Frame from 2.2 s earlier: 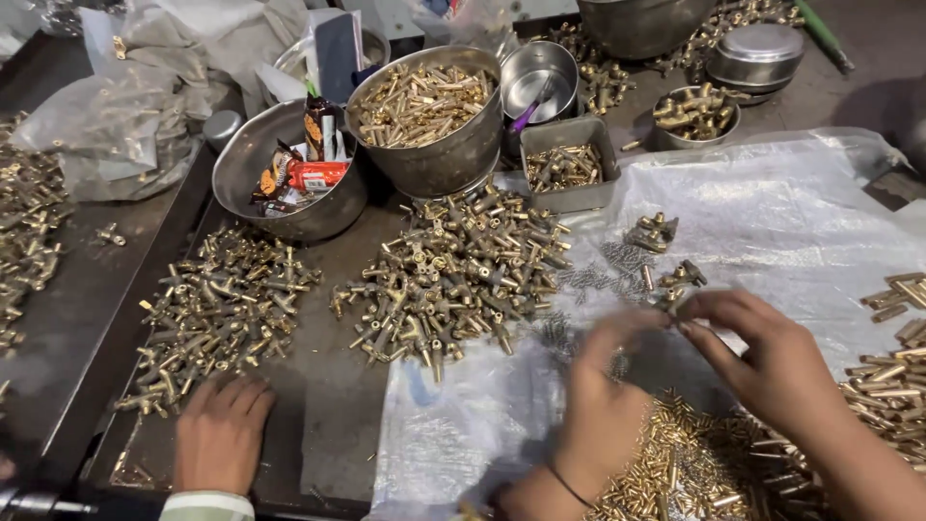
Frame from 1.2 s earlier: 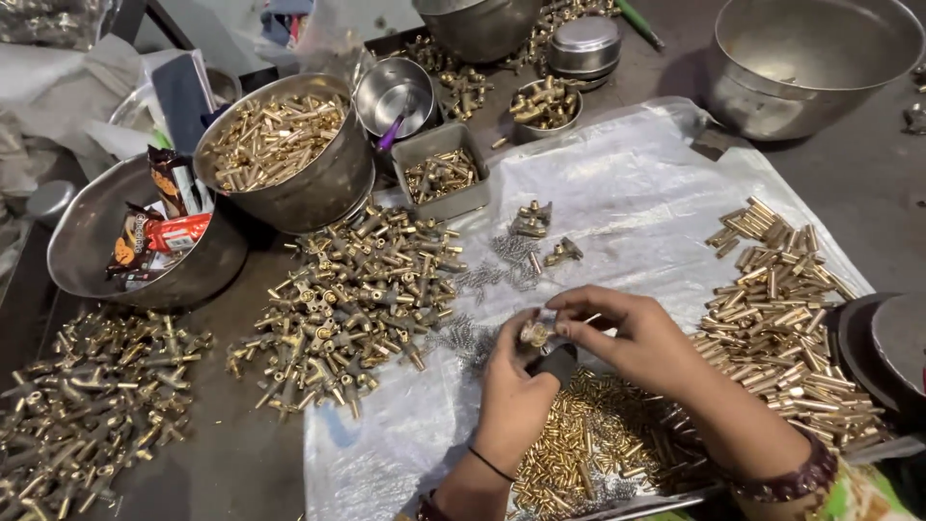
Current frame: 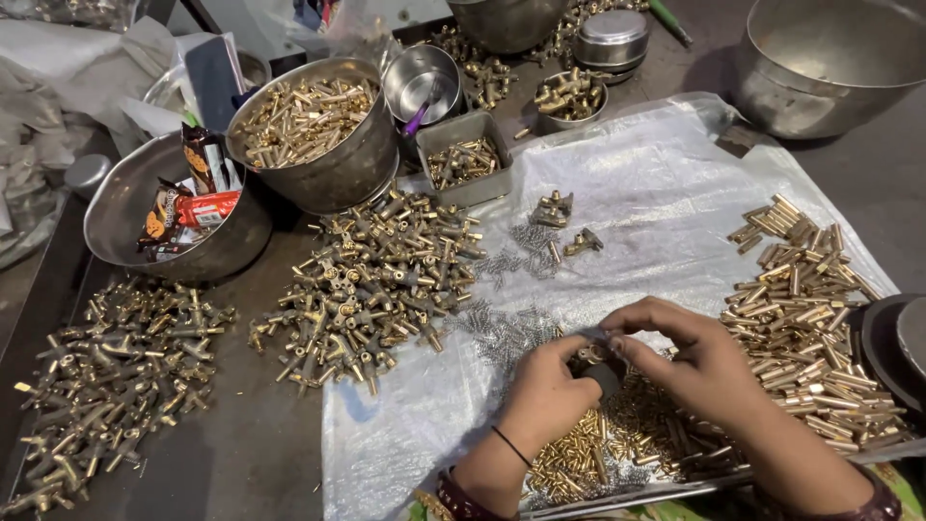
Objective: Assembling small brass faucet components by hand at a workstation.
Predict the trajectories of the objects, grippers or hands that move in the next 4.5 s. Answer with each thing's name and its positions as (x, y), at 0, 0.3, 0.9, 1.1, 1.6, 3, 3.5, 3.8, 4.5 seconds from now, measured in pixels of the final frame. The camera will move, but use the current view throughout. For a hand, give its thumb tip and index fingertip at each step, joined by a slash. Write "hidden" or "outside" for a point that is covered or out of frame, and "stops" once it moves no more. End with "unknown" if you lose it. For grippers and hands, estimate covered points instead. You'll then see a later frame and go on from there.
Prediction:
brass faucet body: (590, 355) (588, 357) (576, 345) (576, 342) (595, 357) (552, 353) (547, 352) (551, 362) (552, 359)
brass faucet body: (583, 242) (583, 242) (583, 242) (583, 242) (583, 242) (583, 242) (583, 242) (583, 242) (573, 261)
left hand: (593, 385)/(593, 339) (598, 387)/(607, 355) (606, 354)/(607, 345) (606, 352)/(605, 338) (598, 387)/(596, 346) (554, 326)/(573, 338) (531, 311)/(562, 350) (536, 318)/(561, 349) (537, 324)/(564, 345)
right hand: (621, 348)/(610, 326) (614, 356)/(611, 339) (740, 286)/(752, 266) (736, 272)/(751, 257) (627, 340)/(613, 331) (605, 371)/(591, 351) (587, 348)/(582, 330) (573, 357)/(571, 338) (581, 280)/(570, 244)

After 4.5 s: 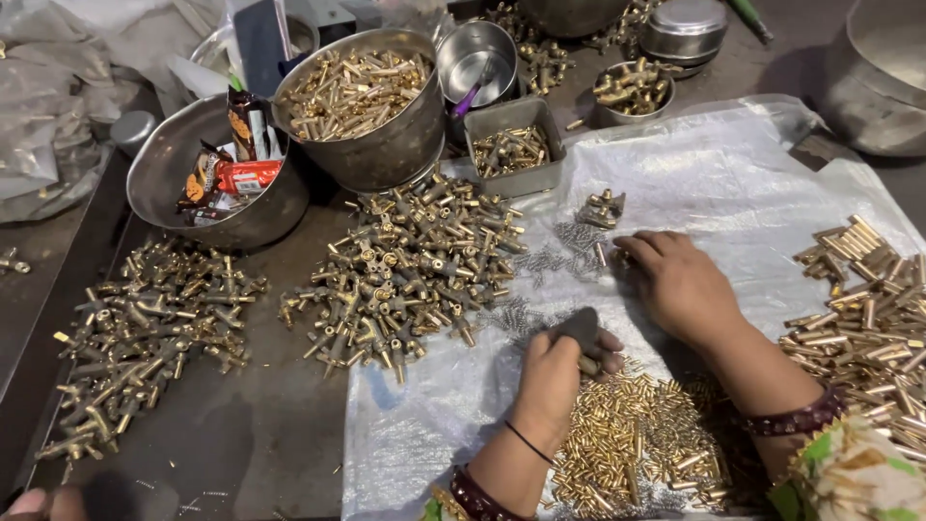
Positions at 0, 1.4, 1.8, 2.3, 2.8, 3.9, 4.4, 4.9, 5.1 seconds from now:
brass faucet body: (622, 258) (596, 329) (618, 351) (612, 354) (626, 363) (587, 352) (589, 351) (598, 348) (599, 352)
brass stem tube: (599, 255) (599, 255) (602, 250) (627, 338) (641, 353) hidden hidden hidden hidden
left hand: (581, 321)/(607, 346) (608, 347)/(609, 314) (648, 366)/(642, 358) (630, 368)/(613, 341) (653, 385)/(646, 364) (566, 302)/(600, 344) (569, 299)/(600, 345) (587, 312)/(601, 339) (581, 312)/(597, 335)
right hand: (630, 279)/(622, 240) (618, 298)/(611, 288) (601, 255)/(612, 248) (644, 343)/(629, 331) (652, 349)/(641, 345) (628, 366)/(629, 343) (636, 355)/(639, 335) (627, 361)/(623, 339) (623, 363)/(623, 343)

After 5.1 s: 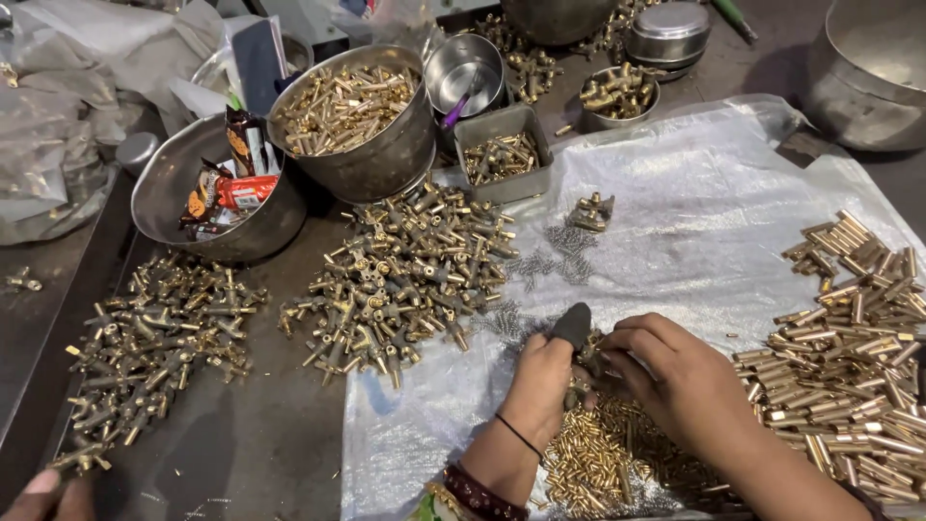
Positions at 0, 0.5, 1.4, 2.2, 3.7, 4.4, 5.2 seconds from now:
brass faucet body: (587, 219) (587, 219) (587, 219) (659, 319) (582, 331) (610, 359) (621, 403)
brass faucet body: (599, 205) (599, 205) (599, 205) (677, 316) (626, 332) (642, 338) (648, 337)
left hand: (573, 314)/(589, 336) (560, 302)/(566, 302) (579, 366)/(593, 330) (593, 403)/(601, 382) (583, 356)/(592, 321) (613, 378)/(620, 337) (648, 420)/(654, 400)
right hand: (613, 363)/(613, 343) (636, 347)/(633, 333) (616, 248)/(612, 227) (653, 341)/(640, 303) (625, 386)/(618, 354) (639, 368)/(629, 346) (780, 318)/(795, 305)

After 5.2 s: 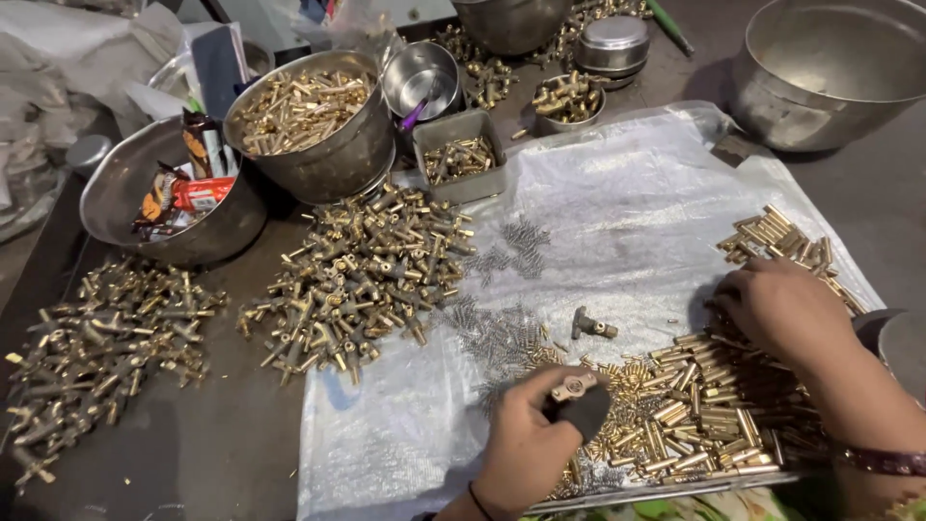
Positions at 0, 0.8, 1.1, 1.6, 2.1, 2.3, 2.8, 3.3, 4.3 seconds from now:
brass faucet body: (573, 386) (573, 344) (578, 343) (564, 353) (550, 341) (546, 339) (537, 339) (539, 350) hidden
brass faucet body: (593, 327) (593, 327) (593, 327) (593, 327) (593, 327) (593, 327) hidden hidden (506, 301)
left hand: (596, 400)/(602, 381) (579, 369)/(591, 347) (579, 374)/(590, 345) (575, 333)/(585, 347) (553, 315)/(566, 331) (546, 308)/(567, 336) (531, 298)/(541, 329) (537, 304)/(551, 333) (533, 299)/(536, 301)
right hand: (723, 304)/(736, 291) (600, 305)/(583, 306) (596, 320)/(582, 318) (697, 282)/(696, 254) (678, 327)/(683, 301) (653, 323)/(663, 306) (567, 341)/(561, 319) (558, 348)/(559, 330) (561, 368)/(557, 349)

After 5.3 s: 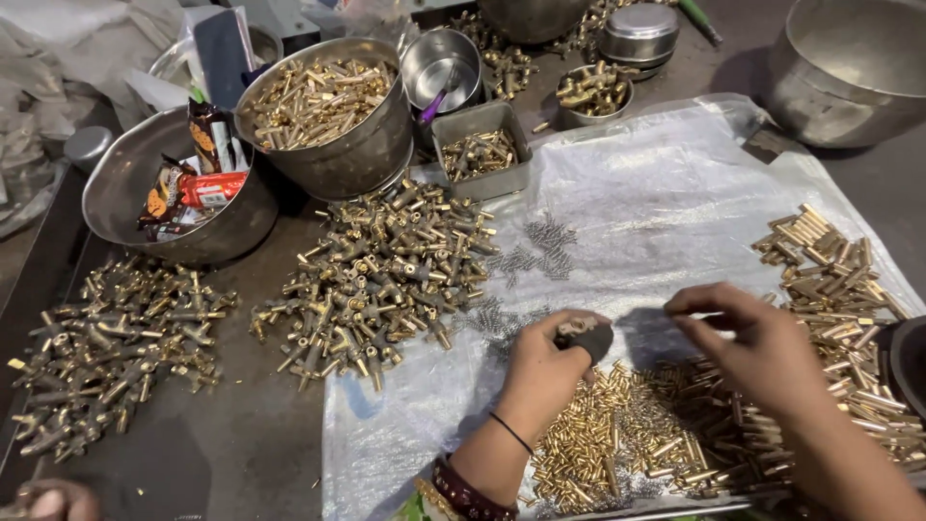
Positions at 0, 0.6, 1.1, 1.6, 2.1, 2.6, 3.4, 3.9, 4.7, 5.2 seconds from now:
brass faucet body: (577, 327) (556, 312) (596, 337) (592, 337) (608, 361) (600, 343) (595, 344) (619, 359) (578, 353) (575, 351)
left hand: (595, 351)/(608, 324) (578, 327)/(585, 306) (608, 364)/(613, 327) (626, 358)/(619, 339) (611, 377)/(622, 339) (625, 359)/(628, 339) (620, 362)/(628, 346) (618, 392)/(625, 350) (585, 317)/(600, 343) (579, 308)/(601, 352)
right hand: (679, 325)/(672, 311) (600, 397)/(588, 372) (654, 344)/(642, 330) (652, 347)/(646, 322) (642, 373)/(636, 352) (726, 298)/(742, 274) (710, 311)/(712, 279) (648, 336)/(643, 326) (645, 379)/(631, 355) (662, 384)/(638, 347)

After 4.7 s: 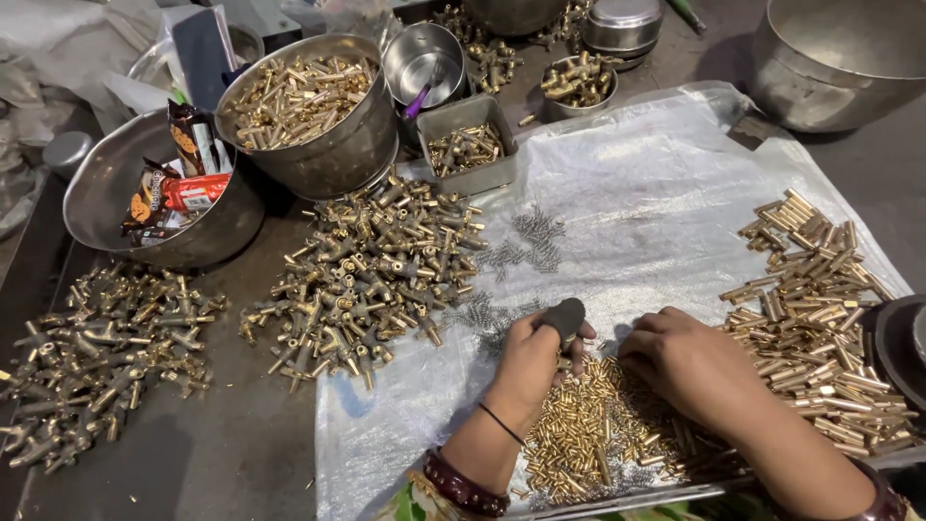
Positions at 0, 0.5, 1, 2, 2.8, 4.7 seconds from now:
large steel bowl: (842, 58) (842, 58) (842, 58) (842, 58) (842, 58) (794, 105)
brass faucet body: (567, 347) (564, 346) (568, 349) (572, 359) (582, 364) hidden
left hand: (573, 311)/(589, 337) (566, 303)/(590, 345) (567, 310)/(590, 350) (566, 314)/(583, 351) (582, 320)/(598, 341) (405, 307)/(362, 254)
right hand: (635, 370)/(621, 347) (652, 374)/(627, 338) (649, 328)/(654, 313) (597, 362)/(594, 340) (605, 369)/(609, 348) (831, 172)/(818, 155)

